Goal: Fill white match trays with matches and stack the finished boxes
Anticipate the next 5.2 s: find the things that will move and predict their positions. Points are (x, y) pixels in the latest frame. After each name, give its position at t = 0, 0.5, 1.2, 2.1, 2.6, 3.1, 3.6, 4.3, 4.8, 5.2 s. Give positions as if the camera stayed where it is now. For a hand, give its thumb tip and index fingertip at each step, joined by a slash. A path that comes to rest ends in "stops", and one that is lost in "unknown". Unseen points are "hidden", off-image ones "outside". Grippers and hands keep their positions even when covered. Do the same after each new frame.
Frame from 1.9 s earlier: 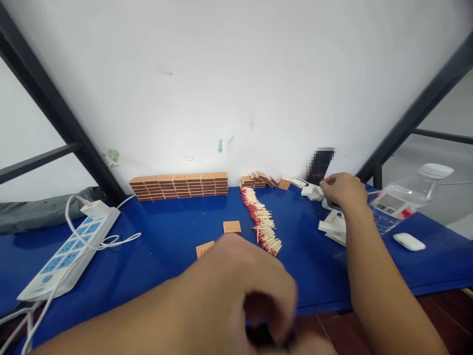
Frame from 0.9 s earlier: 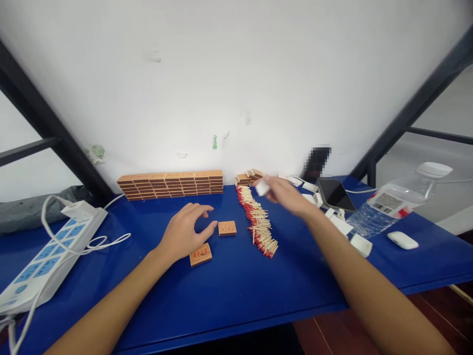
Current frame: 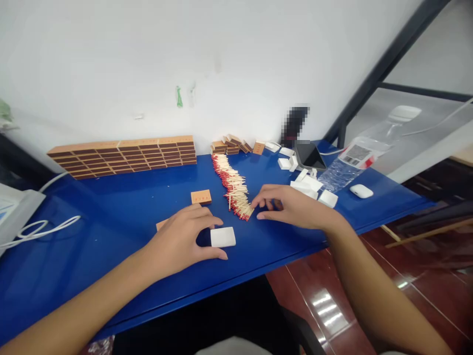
small bunch of red-tipped matches: hidden (251, 220) (252, 220) (252, 222) (249, 224) (237, 225) (226, 238) stops
left hand: (229, 256)/(223, 228) (225, 247)/(221, 234) (230, 251)/(220, 233) (229, 252)/(221, 233) (228, 250)/(221, 232) stops
right hand: (257, 217)/(253, 212) (256, 217)/(257, 221) (256, 216)/(259, 221) (259, 221)/(263, 225) (257, 220)/(258, 228) (246, 223)/(247, 230) (237, 231)/(237, 239) (260, 217)/(260, 220) (259, 210)/(255, 213) (258, 208)/(255, 210)

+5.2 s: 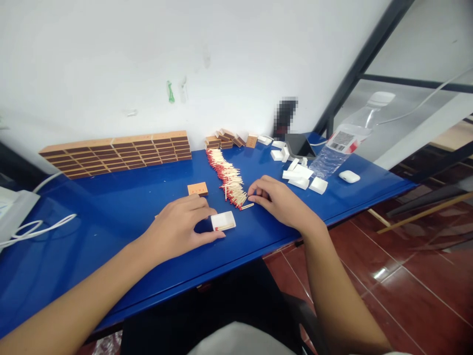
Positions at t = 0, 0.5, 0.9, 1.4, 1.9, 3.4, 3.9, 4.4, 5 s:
small bunch of red-tipped matches: (247, 205) (247, 206) (246, 209) (245, 209) (244, 211) (226, 226) stops
right hand: (252, 196)/(250, 198) (251, 201)/(251, 204) (249, 205)/(254, 209) (249, 205)/(253, 210) (248, 207)/(252, 214) (234, 224)/(231, 216) (235, 220)/(235, 226) (231, 216)/(230, 224) (232, 219)/(230, 220)

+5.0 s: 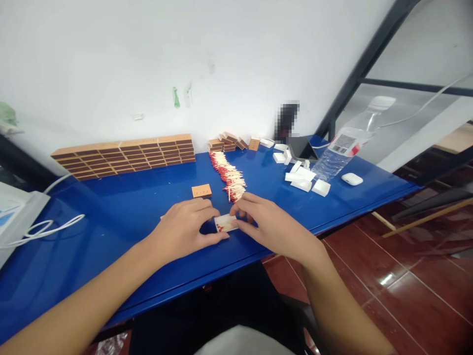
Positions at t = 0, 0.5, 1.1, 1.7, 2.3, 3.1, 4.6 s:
white match tray: (226, 223) (226, 224) (229, 224) (222, 210) (228, 224) stops
small bunch of red-tipped matches: hidden hidden (245, 203) (248, 208) (246, 211) (243, 215) hidden
left hand: (226, 234)/(218, 220) (226, 234)/(218, 219) (227, 233)/(225, 219) (221, 222)/(215, 206) (227, 235)/(223, 221) (227, 234)/(220, 220) (225, 231)/(219, 218)
right hand: (236, 220)/(234, 221) (235, 220)/(236, 225) (255, 201)/(250, 202) (258, 207)/(259, 213) (254, 210)/(254, 211) (252, 209)/(251, 217) (253, 204)/(252, 207)

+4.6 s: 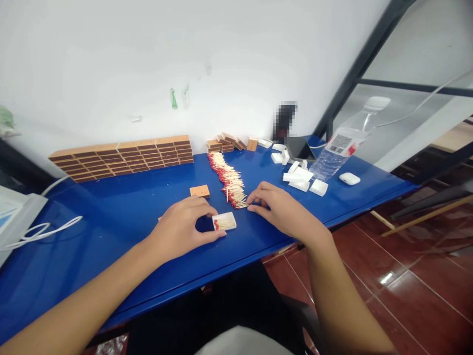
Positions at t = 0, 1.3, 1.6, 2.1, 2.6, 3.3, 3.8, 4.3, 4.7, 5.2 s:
small bunch of red-tipped matches: (242, 205) (241, 209) (241, 210) (239, 208) (224, 215) hidden hidden hidden hidden hidden
right hand: (251, 205)/(250, 207) (251, 206)/(250, 214) (250, 205)/(250, 214) (248, 206)/(249, 213) (232, 214)/(232, 217) (249, 203)/(247, 205) (249, 202)/(246, 206) (248, 198)/(246, 205) (244, 198)/(247, 205) (253, 204)/(252, 211)

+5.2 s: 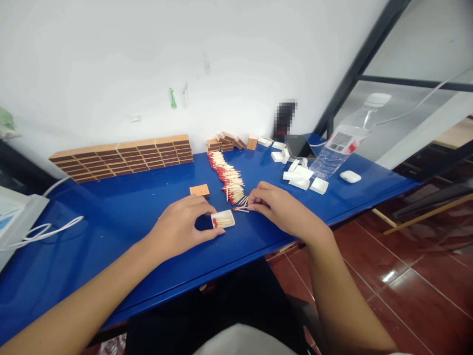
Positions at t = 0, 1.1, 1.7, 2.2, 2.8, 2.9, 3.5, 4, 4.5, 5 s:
small bunch of red-tipped matches: hidden hidden hidden hidden (238, 202) (238, 202) (238, 206) (240, 204) (224, 215) hidden
right hand: (253, 203)/(251, 210) (244, 210)/(242, 209) (250, 204)/(250, 211) (244, 206)/(244, 212) (249, 199)/(243, 198) (248, 200)/(241, 200) (248, 201)/(247, 207) (248, 200)/(248, 207) (232, 213)/(230, 216) (238, 203)/(237, 207)

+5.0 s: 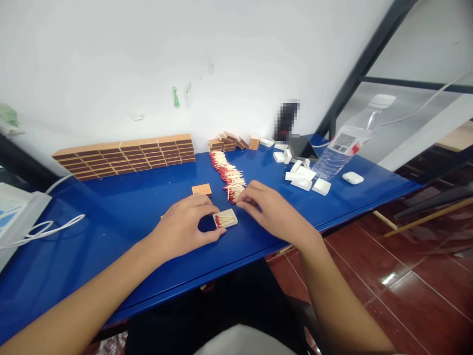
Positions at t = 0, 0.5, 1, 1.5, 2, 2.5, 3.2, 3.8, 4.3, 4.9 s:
small bunch of red-tipped matches: hidden (238, 202) (246, 205) (243, 207) (238, 206) (238, 205) (241, 205) (242, 211) stops
single red-tipped match: hidden hidden hidden hidden hidden hidden hidden (239, 288) (220, 287) hidden
right hand: (241, 203)/(240, 207) (247, 199)/(244, 202) (255, 201)/(255, 208) (251, 202)/(250, 208) (245, 202)/(238, 202) (246, 202)/(240, 203) (251, 201)/(250, 207) (243, 244)/(252, 239) (228, 303)/(224, 288) (232, 341)/(218, 354)

